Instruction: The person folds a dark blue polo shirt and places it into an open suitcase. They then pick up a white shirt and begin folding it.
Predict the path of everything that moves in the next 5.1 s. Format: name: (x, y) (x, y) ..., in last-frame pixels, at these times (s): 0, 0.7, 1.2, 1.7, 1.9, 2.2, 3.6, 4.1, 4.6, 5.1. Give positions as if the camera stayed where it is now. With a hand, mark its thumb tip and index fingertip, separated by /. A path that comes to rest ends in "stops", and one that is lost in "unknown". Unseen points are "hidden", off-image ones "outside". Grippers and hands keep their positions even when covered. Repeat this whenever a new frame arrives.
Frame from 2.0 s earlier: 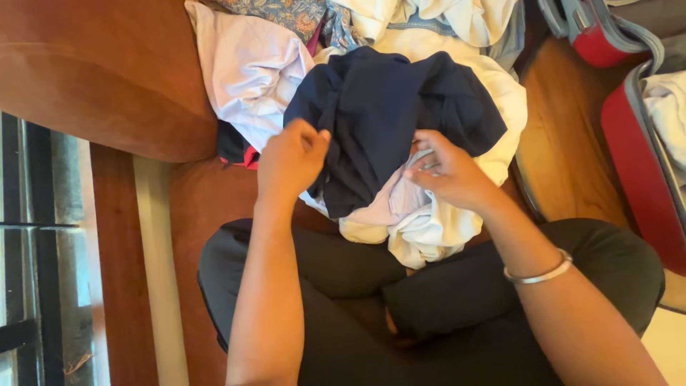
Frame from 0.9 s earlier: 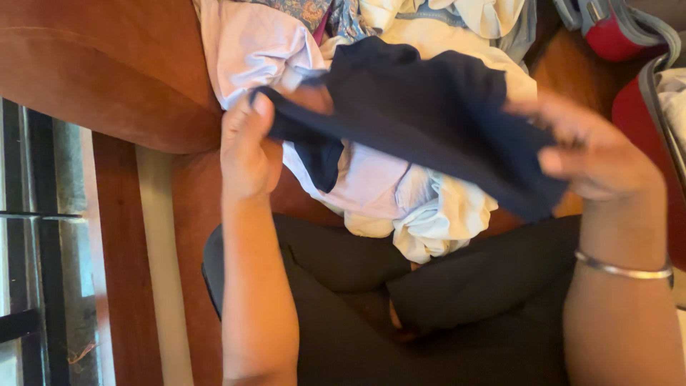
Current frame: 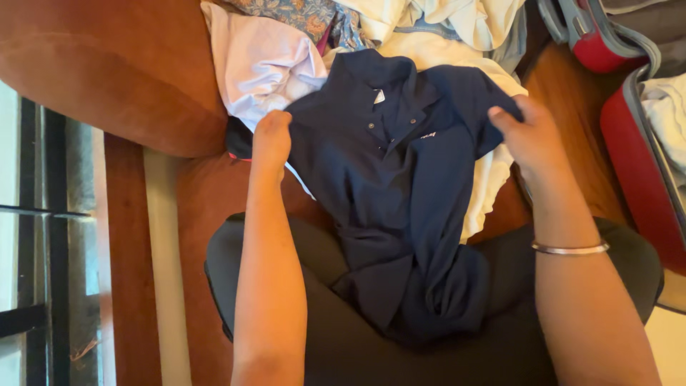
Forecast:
dark blue polo shirt: (402, 184) (405, 200) (407, 197) (401, 187) (395, 174) (403, 185) stops
left hand: (291, 117)/(290, 129) (282, 116)/(267, 122) (339, 99)/(326, 101) (329, 98)/(324, 90) (335, 92)/(328, 48) (353, 112)/(352, 106) (372, 120)/(371, 116) (374, 133)/(367, 136) (377, 132)/(363, 141) (370, 130)/(359, 136)
right hand: (492, 114)/(493, 110) (518, 111)/(517, 115) (436, 127)/(454, 84) (474, 88)/(479, 88) (481, 80)/(486, 72) (424, 125)/(420, 126) (395, 149)/(387, 138) (391, 157)/(384, 144) (393, 153)/(386, 137) (385, 152)/(381, 121)

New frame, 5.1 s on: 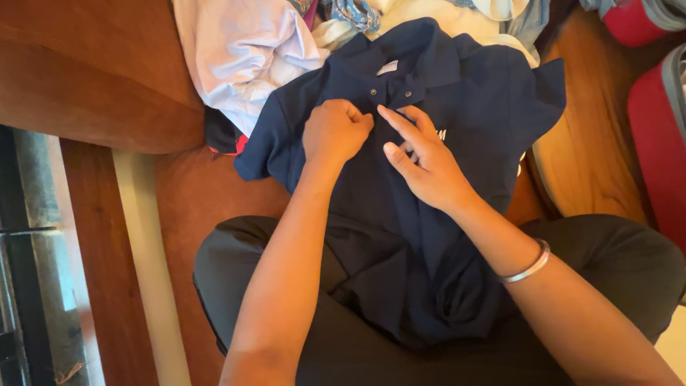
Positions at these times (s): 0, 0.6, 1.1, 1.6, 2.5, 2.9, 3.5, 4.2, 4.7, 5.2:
left hand: (372, 119)/(359, 125) (378, 112)/(367, 111) (380, 99)/(364, 96) (383, 114)/(358, 87) (378, 114)/(356, 80) (376, 109)/(355, 83) (372, 110)/(336, 93) (372, 109)/(347, 100) (377, 109)/(352, 99) (385, 100)/(374, 89)
right hand: (389, 150)/(385, 113) (424, 127)/(438, 112) (412, 135)/(402, 116) (416, 135)/(404, 120) (411, 154)/(416, 102) (415, 154)/(418, 101) (401, 165)/(416, 101) (386, 186)/(408, 109) (386, 186)/(408, 109) (430, 138)/(422, 101)

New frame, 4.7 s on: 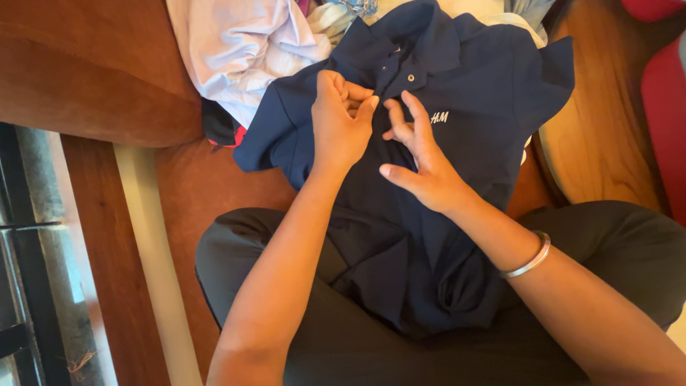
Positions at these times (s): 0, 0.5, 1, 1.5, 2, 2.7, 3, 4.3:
dark blue polo shirt: (409, 166) (412, 172) (410, 168) (410, 172) (411, 175) (414, 179) (413, 177) (411, 171)
left hand: (372, 97)/(346, 88) (380, 87)/(368, 77) (388, 97)/(368, 61) (379, 85)/(355, 75) (375, 79)/(361, 76) (394, 89)/(382, 81) (396, 93)/(388, 83) (390, 86)/(388, 84)
right hand: (383, 176)/(404, 96) (426, 125)/(417, 87) (426, 126)/(416, 89) (407, 138)/(408, 92) (417, 133)/(412, 91) (407, 140)/(412, 86) (403, 141)/(408, 87) (394, 156)/(398, 92)

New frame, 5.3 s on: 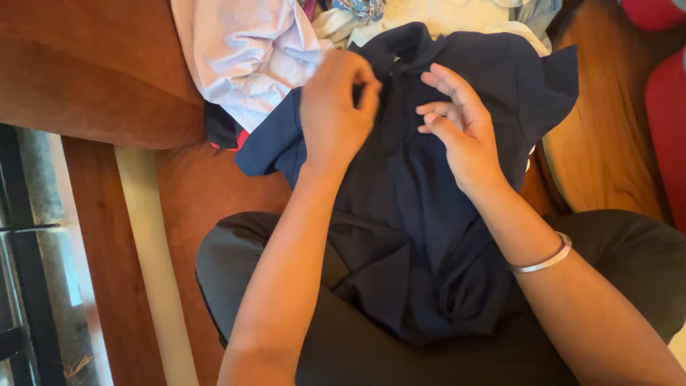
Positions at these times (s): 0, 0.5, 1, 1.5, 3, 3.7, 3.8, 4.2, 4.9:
left hand: (379, 82)/(363, 78) (360, 107)/(373, 59) (341, 61)/(342, 57) (341, 75)/(330, 65) (307, 58)/(320, 60) (312, 58)/(299, 37) (312, 56)/(305, 35) (362, 111)/(366, 41) (248, 107)/(237, 114)
right hand: (430, 118)/(434, 71) (441, 112)/(441, 86) (440, 113)/(441, 90) (439, 114)/(437, 96) (379, 165)/(363, 144) (397, 146)/(386, 131) (410, 131)/(402, 116) (429, 122)/(435, 78) (556, 82)/(556, 81)

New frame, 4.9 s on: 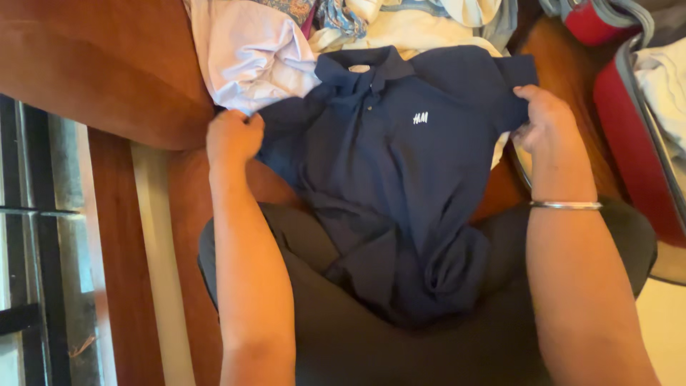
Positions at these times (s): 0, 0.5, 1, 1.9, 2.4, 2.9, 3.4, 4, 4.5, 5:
left hand: (256, 114)/(246, 121) (337, 90)/(337, 87) (384, 146)/(377, 129) (412, 140)/(410, 96) (391, 118)/(397, 75) (396, 110)/(405, 88) (403, 110)/(402, 94) (406, 124)/(400, 109) (406, 116)/(403, 102) (404, 119)/(405, 103)
right hand: (519, 89)/(520, 89) (459, 105)/(474, 71) (407, 137)/(412, 117) (432, 115)/(428, 106) (411, 143)/(404, 95) (415, 126)/(420, 110) (407, 135)/(419, 119) (419, 124)/(427, 110) stops

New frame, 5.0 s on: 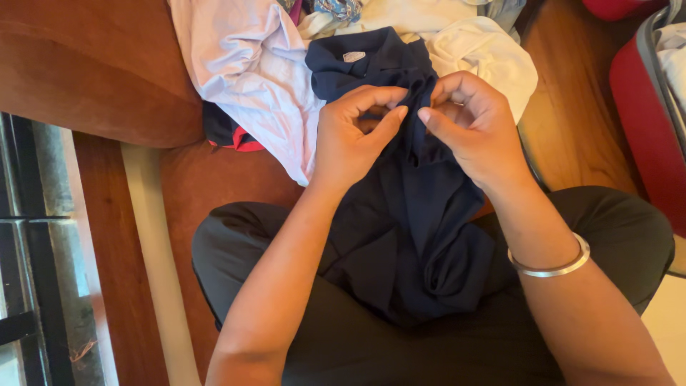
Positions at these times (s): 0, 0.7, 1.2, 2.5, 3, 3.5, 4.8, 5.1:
dark blue polo shirt: (402, 179) (400, 179) (403, 178) (403, 176) (416, 197) (434, 192) (413, 151) (410, 152)
left hand: (404, 111)/(405, 94) (407, 121)/(406, 96) (397, 118)/(396, 97) (335, 91)/(339, 78) (370, 107)/(375, 72) (335, 82)/(350, 97) (278, 75)/(277, 90) (264, 60)/(306, 95)
right hand: (423, 114)/(431, 99) (421, 116)/(429, 105) (429, 110)/(443, 105) (438, 111)/(438, 103) (509, 198)/(488, 196) (584, 169)/(560, 178) (559, 59)/(552, 60) (554, 56)/(540, 59)

